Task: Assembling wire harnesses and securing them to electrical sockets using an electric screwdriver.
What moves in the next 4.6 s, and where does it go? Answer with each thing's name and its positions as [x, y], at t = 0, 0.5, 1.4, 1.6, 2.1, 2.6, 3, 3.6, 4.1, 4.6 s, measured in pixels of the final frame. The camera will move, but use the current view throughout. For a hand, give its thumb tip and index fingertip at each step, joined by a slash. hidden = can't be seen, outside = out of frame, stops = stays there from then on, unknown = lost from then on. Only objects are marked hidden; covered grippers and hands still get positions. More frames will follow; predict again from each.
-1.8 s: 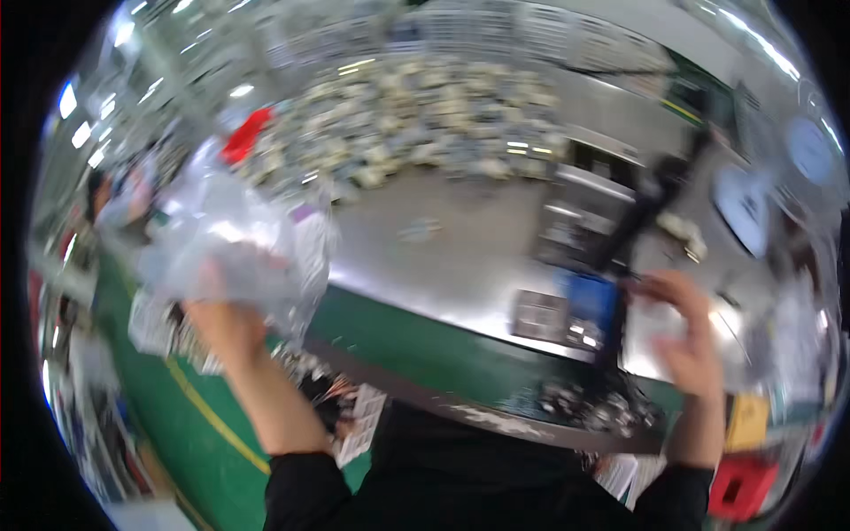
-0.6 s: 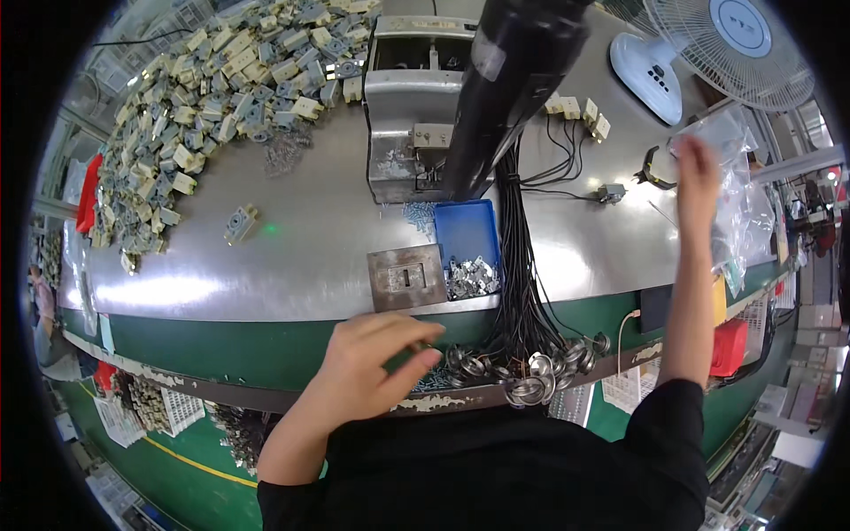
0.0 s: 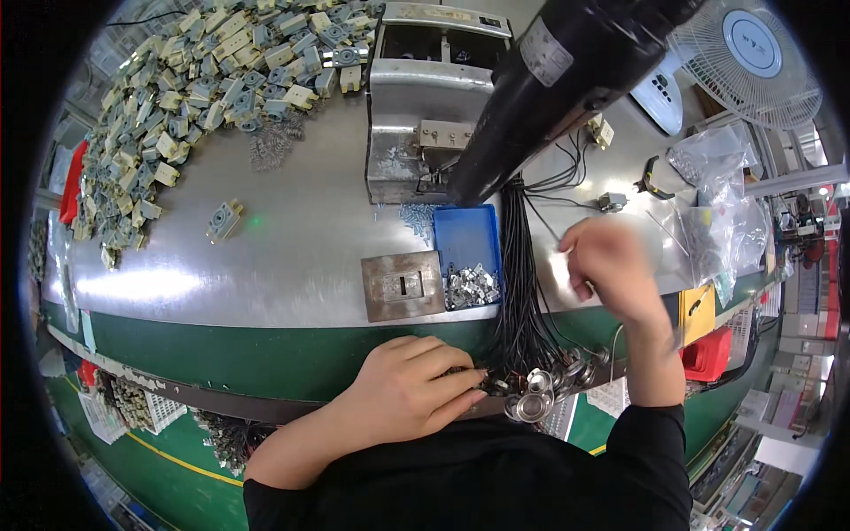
round metal cap with black wire: hidden [411, 305] [392, 303] [406, 307] [423, 312] [434, 326] [429, 322] [405, 265] [402, 272] [467, 277]
bundle of black wires with metal caps: [523, 305] [498, 368] stops
left hand: [473, 396]/[478, 378] [444, 368]/[439, 260] [386, 265]/[401, 295] [408, 302]/[429, 303] [412, 309]/[437, 276] [439, 341]/[434, 321] [420, 330]/[441, 318] [415, 273]/[407, 247] [403, 279]/[411, 264] [240, 239]/[223, 221]
right hand: [573, 260]/[560, 252] [499, 290]/[500, 261] [441, 292]/[428, 280] [452, 293]/[442, 284] [454, 307]/[462, 297] [440, 334]/[450, 300] [452, 299]/[433, 289] [453, 286]/[409, 246] [458, 282]/[415, 253] [495, 280]/[491, 261]

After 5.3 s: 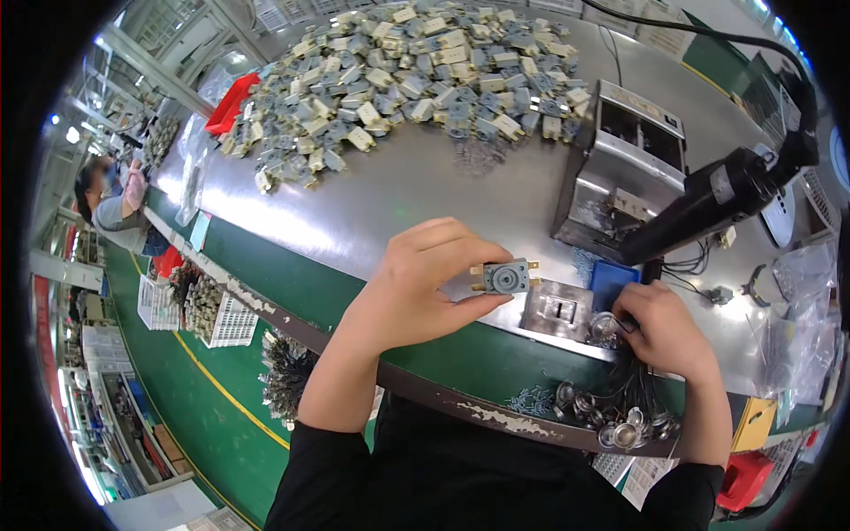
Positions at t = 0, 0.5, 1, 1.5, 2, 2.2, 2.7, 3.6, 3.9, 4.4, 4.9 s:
round metal cap with black wire: [604, 327] [610, 332] [635, 310] [644, 313] [634, 316] [627, 293] [597, 290] [565, 307] [564, 307] [578, 302] [563, 305]
grey and cream socket block: [505, 277] [557, 309] [559, 309] [559, 309] [559, 309] [559, 309] [557, 307] [550, 306] [550, 307] [569, 302] [552, 305]
left hand: [494, 296]/[501, 259] [550, 324]/[563, 304] [469, 196]/[463, 174] [477, 215]/[477, 206] [526, 260]/[537, 251] [562, 305]/[567, 294] [553, 320]/[562, 305] [560, 325]/[566, 292] [562, 317]/[571, 290] [577, 325]/[579, 300] [558, 322]/[568, 298]
right hand: [628, 331]/[626, 319] [626, 324]/[624, 306] [643, 316]/[634, 303] [638, 320]/[624, 304] [642, 343]/[631, 333] [641, 315]/[630, 317] [620, 312]/[617, 296] [595, 315]/[588, 307] [594, 318]/[588, 310] [618, 303]/[609, 295] [599, 295]/[591, 285]

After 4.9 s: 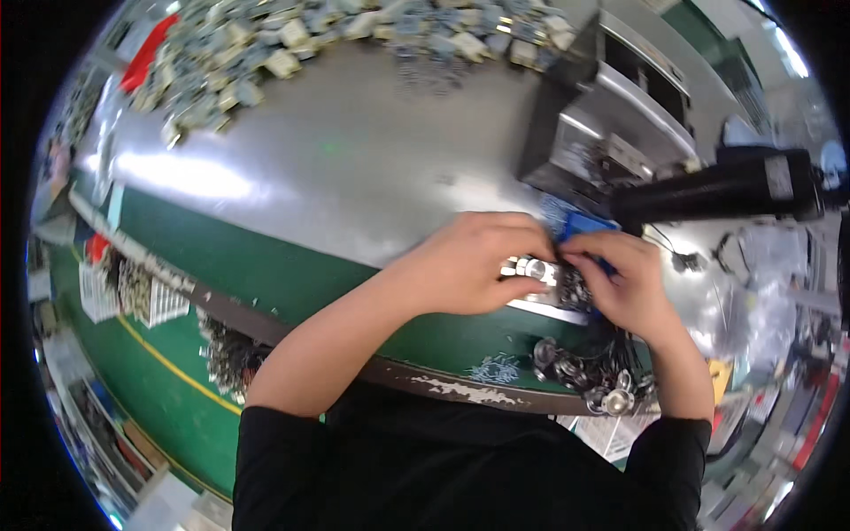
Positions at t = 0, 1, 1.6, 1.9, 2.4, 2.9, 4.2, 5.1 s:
black electric screwdriver: [724, 189] [724, 189] [726, 154] [752, 149] [746, 138] [744, 141] [719, 270] [755, 157]
right hand: [579, 260]/[572, 248] [567, 265]/[576, 251] [811, 204]/[696, 86] [833, 208]/[743, 75] [831, 189]/[725, 67] [831, 188]/[719, 74] [781, 361]/[671, 208] [835, 222]/[741, 83]

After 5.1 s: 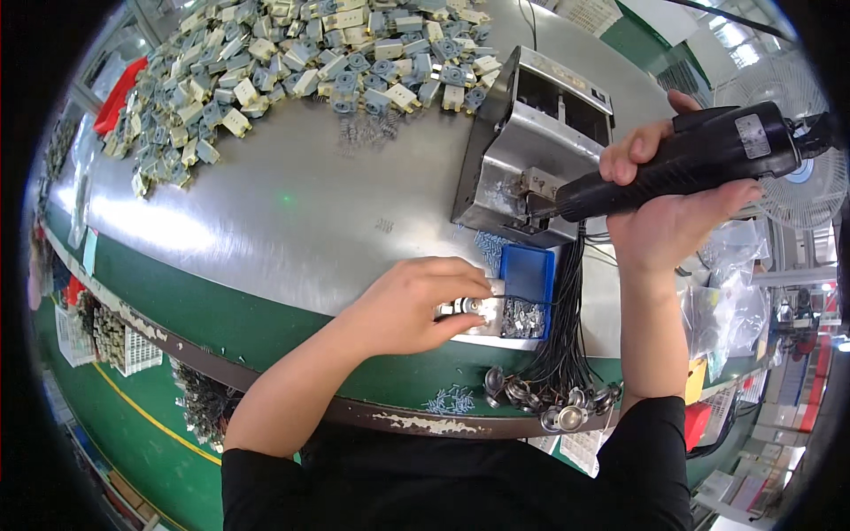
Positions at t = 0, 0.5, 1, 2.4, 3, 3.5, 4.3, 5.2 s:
black electric screwdriver: [680, 159] [672, 153] [667, 153] [608, 273] [654, 207] [650, 176] stops
round metal cap with black wire: [467, 305] [465, 305] [466, 306] [462, 303] [477, 305] [486, 322] [492, 302] hidden
grey and cream socket block: [454, 308] [452, 308] [452, 308] [455, 307] [461, 307] [470, 323] [474, 299] [655, 194]
left hand: [471, 321]/[483, 297] [471, 321]/[481, 296] [471, 322]/[483, 297] [479, 321]/[475, 294] [479, 319]/[486, 293] [483, 336]/[486, 318] [488, 316]/[489, 283] [532, 418]/[535, 392]
right hand: [772, 201]/[658, 89] [765, 189]/[649, 85] [761, 193]/[634, 95] [684, 363]/[512, 219] [763, 292]/[602, 95] [603, 235]/[603, 176] [505, 327]/[518, 296] [662, 188]/[664, 202]

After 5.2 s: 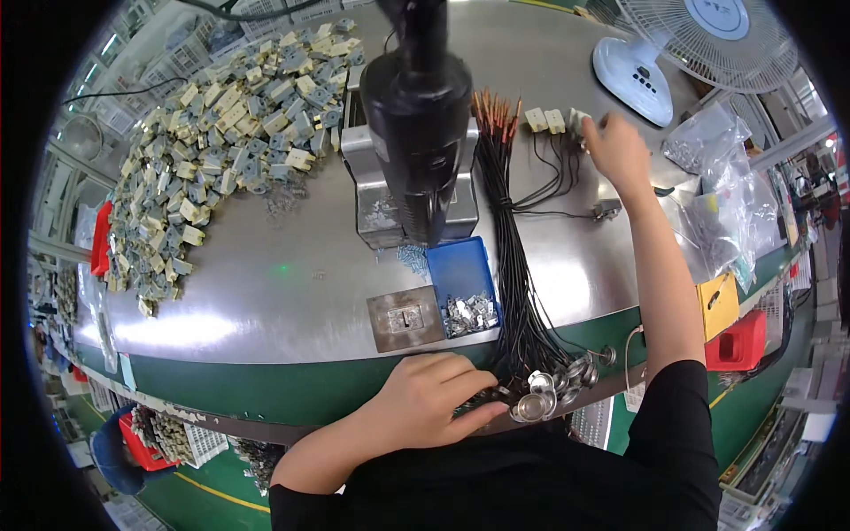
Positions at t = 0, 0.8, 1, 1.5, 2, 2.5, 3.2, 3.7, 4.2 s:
bundle of black wires with metal caps: [523, 319] [524, 336] [524, 336] [522, 318] [525, 325] [532, 325] [522, 315] [514, 318] [514, 325]
left hand: [495, 410]/[488, 383] [481, 400]/[486, 373] [484, 399]/[486, 374] [488, 387]/[491, 364] [494, 393]/[496, 372] [501, 394]/[511, 372] [493, 392]/[506, 372] [486, 385]/[502, 377] [494, 392]/[505, 380]
right hand: [586, 114]/[598, 128] [536, 323]/[534, 298] [539, 319]/[535, 300] [602, 279]/[598, 273] [556, 307]/[558, 299] [519, 257]/[528, 250] [510, 257]/[523, 271] [556, 272]/[563, 271] [542, 368]/[537, 350]

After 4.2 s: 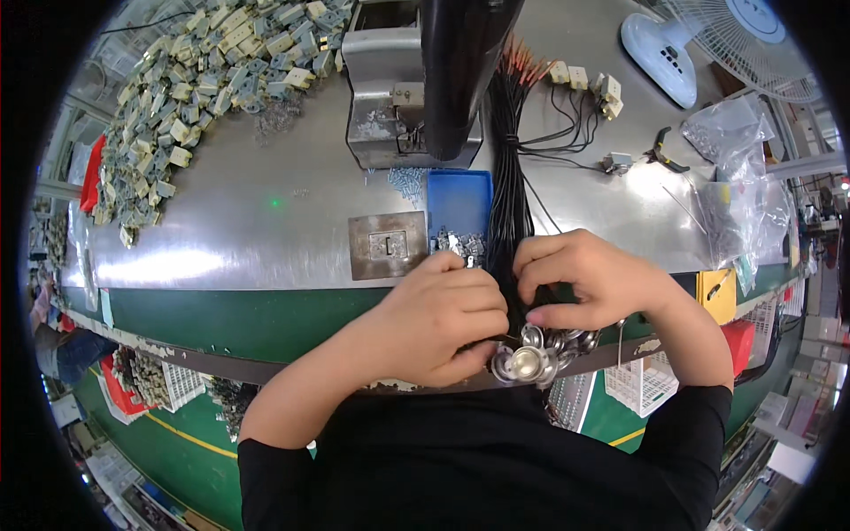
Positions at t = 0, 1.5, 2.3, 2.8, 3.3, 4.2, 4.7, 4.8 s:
bundle of black wires with metal caps: [513, 272] [523, 269] [521, 260] [513, 247] [508, 253] [518, 246] stops
round metal cap with black wire: hidden hidden hidden hidden hidden [544, 259] [545, 154] [616, 222]
left hand: [483, 343]/[497, 330] [449, 308]/[462, 283] [476, 378]/[466, 315] [488, 337]/[486, 297] [473, 299]/[472, 273] [481, 357]/[487, 267] [496, 359]/[504, 264] [486, 352]/[503, 273]
right hand: [540, 323]/[536, 302] [575, 296]/[578, 280] [528, 280]/[555, 271] [518, 286]/[537, 274] [523, 293]/[553, 283] [547, 241]/[563, 253] [568, 185]/[548, 185] [620, 209]/[596, 209]

